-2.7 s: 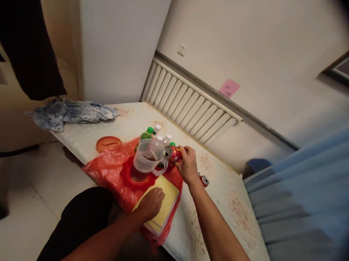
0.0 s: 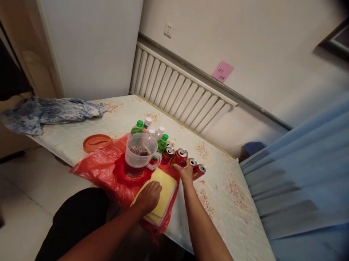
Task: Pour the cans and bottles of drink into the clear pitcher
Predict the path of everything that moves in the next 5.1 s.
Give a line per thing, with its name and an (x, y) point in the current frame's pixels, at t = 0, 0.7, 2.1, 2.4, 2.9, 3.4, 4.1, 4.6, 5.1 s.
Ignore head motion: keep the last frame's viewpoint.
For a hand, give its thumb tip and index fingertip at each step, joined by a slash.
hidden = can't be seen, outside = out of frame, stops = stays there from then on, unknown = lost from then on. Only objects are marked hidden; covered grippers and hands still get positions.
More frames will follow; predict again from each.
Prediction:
red drink can: (179, 158) (172, 164) stops
red drink can: (198, 172) (198, 172) (197, 176) (196, 176) (191, 180) (181, 157) (157, 140) stops
right hand: (174, 164)/(179, 157) (169, 169)/(176, 162) (190, 181)/(196, 173) (191, 182)/(196, 172) (185, 184)/(191, 178) (180, 164)/(184, 150) (167, 140)/(161, 132) (165, 139)/(158, 131) (164, 138)/(157, 131)

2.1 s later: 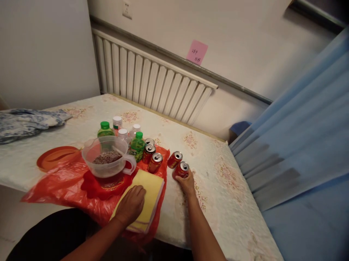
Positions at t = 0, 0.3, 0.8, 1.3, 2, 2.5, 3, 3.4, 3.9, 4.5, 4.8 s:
red drink can: (182, 171) (181, 171) (175, 177) (153, 157) (116, 144) (114, 143) (114, 144) (115, 144) (114, 144) (126, 142) (160, 133)
right hand: (178, 177)/(183, 167) (178, 177)/(183, 166) (172, 182)/(177, 174) (158, 163)/(160, 147) (136, 140)/(126, 132) (132, 139)/(121, 132) (130, 139)/(120, 132) (130, 140)/(119, 133) (128, 140)/(119, 133) (140, 146)/(132, 131) (158, 140)/(161, 132)

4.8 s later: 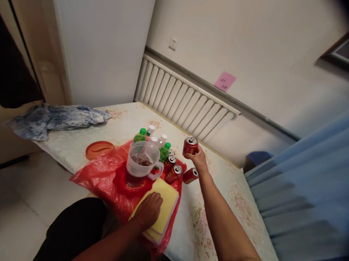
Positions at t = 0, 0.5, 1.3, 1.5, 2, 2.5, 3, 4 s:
red drink can: (190, 147) (185, 153) (179, 159) stops
red drink can: (190, 175) (190, 175) (190, 175) (190, 175) (189, 175) (192, 172) (177, 150) (165, 147)

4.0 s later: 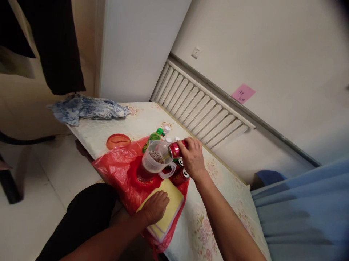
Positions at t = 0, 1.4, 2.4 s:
red drink can: (178, 149) (177, 149) (207, 167)
right hand: (182, 149)/(177, 141) (180, 150)/(175, 142) (202, 170)/(205, 164)

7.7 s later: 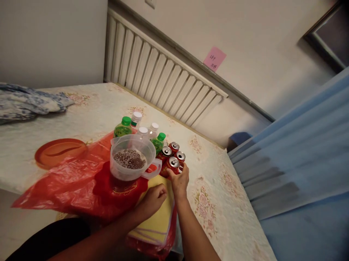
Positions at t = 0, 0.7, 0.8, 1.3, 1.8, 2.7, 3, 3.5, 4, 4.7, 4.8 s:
red drink can: (170, 167) (178, 179) (178, 186) (172, 200) (168, 202) (158, 212) (158, 217) (158, 222) (147, 186) (142, 174) (142, 173)
clear plastic pitcher: (130, 161) (130, 161) (130, 161) hidden hidden (130, 164) (129, 163) (147, 155) (185, 166) (177, 195) (176, 194)
left hand: (165, 194)/(164, 196) (165, 201)/(164, 180) (166, 207)/(168, 180) (167, 219)/(175, 189) (161, 218)/(170, 189) (147, 240)/(160, 201) (144, 249)/(160, 206) (144, 252)/(161, 207) (137, 208)/(148, 176) (136, 191)/(143, 168) (136, 190)/(143, 167)
right hand: (169, 168)/(181, 162) (177, 182)/(185, 168) (177, 191)/(184, 173) (169, 215)/(177, 186) (177, 202)/(173, 194) (163, 162)/(150, 174) (155, 158)/(154, 171) (181, 147)/(183, 159) (225, 152)/(233, 168) (207, 171)/(217, 191) (204, 170)/(215, 190)

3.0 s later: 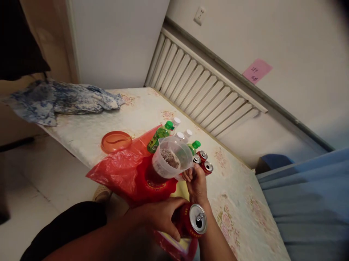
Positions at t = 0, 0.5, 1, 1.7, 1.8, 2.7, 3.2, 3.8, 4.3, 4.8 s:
red drink can: (190, 220) (191, 225) (182, 188) (177, 174) stops
clear plastic pitcher: (168, 161) (191, 158) (233, 179) (219, 205) (217, 204) (214, 203) stops
left hand: (180, 246)/(191, 210) (181, 249)/(194, 211) (174, 205)/(183, 177) (173, 189)/(179, 168) (173, 188)/(179, 168) (172, 188)/(177, 168) stops
right hand: (194, 163)/(192, 175) (229, 159)/(229, 171) (284, 175)/(294, 196) (257, 190)/(265, 215) (252, 188)/(263, 213) (241, 183)/(254, 203) stops

